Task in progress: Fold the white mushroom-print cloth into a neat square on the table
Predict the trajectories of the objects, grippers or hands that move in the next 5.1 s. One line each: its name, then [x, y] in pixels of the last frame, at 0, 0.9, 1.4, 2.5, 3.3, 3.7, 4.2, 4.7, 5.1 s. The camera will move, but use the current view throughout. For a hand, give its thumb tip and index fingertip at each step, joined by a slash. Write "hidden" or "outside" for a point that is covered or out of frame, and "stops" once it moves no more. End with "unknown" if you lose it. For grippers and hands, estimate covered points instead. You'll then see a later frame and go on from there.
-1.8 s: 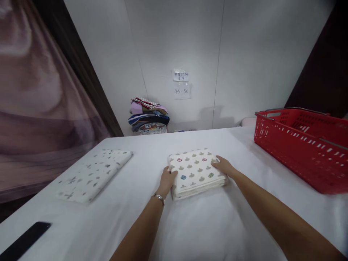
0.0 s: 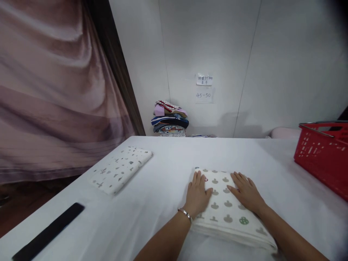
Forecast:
folded white mushroom-print cloth: [225, 203] [225, 203] [225, 203] [215, 185] stops
left hand: [210, 189]/[204, 176] [209, 188]/[204, 176] [210, 188]/[205, 176] [198, 165]/[191, 158] [238, 227]/[240, 215] [239, 232]/[240, 216] [241, 235]/[242, 217] [238, 229]/[238, 221] [235, 223]/[235, 224]
right hand: [229, 187]/[230, 175] [228, 185]/[230, 174] [231, 182]/[231, 173] [243, 207]/[252, 194] unknown

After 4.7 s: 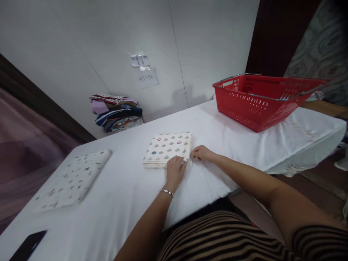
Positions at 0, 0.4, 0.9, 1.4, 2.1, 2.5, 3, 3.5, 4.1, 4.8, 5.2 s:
left hand: [185, 163]/[185, 159] [183, 161]/[184, 162] [187, 166]/[188, 163] [160, 167]/[162, 161] [145, 165]/[148, 161] [145, 165]/[146, 164] [145, 166]/[148, 162] [154, 163]/[159, 162] [153, 166]/[158, 165] [153, 166]/[157, 165] [156, 154]/[159, 152]
right hand: [193, 155]/[192, 156] [188, 155]/[192, 157] [188, 154]/[187, 155] [180, 171]/[175, 165] [178, 165]/[179, 166] [178, 165]/[177, 167] [177, 166]/[176, 166] [172, 162]/[173, 165] [173, 165]/[173, 166] stops

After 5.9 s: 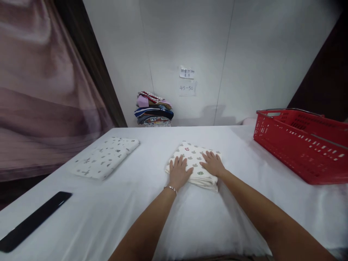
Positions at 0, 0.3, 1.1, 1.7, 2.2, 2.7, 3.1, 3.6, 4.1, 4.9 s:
folded white mushroom-print cloth: [195, 163] [195, 163] [195, 163] [195, 163] [195, 163] [198, 165] [216, 169] stops
left hand: [191, 168]/[186, 159] [192, 162]/[185, 155] [189, 153]/[182, 147] [193, 149]/[187, 143] [178, 149]/[174, 145] [180, 166]/[184, 166] [197, 162]/[199, 168] [201, 162]/[201, 168] [202, 165]/[202, 169] [202, 164]/[199, 166]

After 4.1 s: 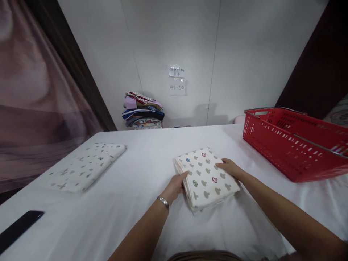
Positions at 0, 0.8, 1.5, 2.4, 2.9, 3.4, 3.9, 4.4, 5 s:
folded white mushroom-print cloth: [205, 176] [204, 176] [197, 171] stops
left hand: [189, 172]/[190, 175] [188, 171]/[187, 173] [178, 176]/[179, 179] [180, 192]/[179, 197] [175, 191]/[176, 193] [182, 180]/[178, 184] [178, 182]/[177, 184] [177, 171]/[175, 176] [175, 166]/[175, 169]
right hand: [216, 164]/[218, 165] [214, 164]/[213, 153] [190, 192]/[186, 185] [190, 190]/[185, 186] [189, 198]/[182, 196] [188, 200]/[180, 195] [201, 186]/[198, 181] [202, 184]/[199, 184] [202, 184]/[198, 184]

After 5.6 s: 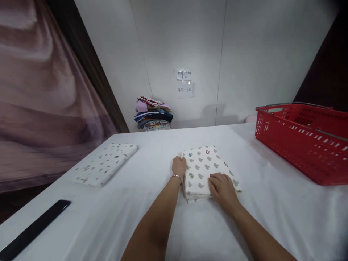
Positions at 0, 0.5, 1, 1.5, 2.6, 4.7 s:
left hand: [182, 158]/[183, 161] [183, 152]/[182, 155] [182, 153]/[182, 156] [186, 162]/[182, 163] [190, 171]/[188, 172] [184, 154]/[184, 159]
right hand: [211, 182]/[207, 181] [211, 182]/[207, 182] [213, 181]/[209, 180] [228, 172]/[227, 170] [195, 204]/[189, 186] [195, 203]/[189, 190]

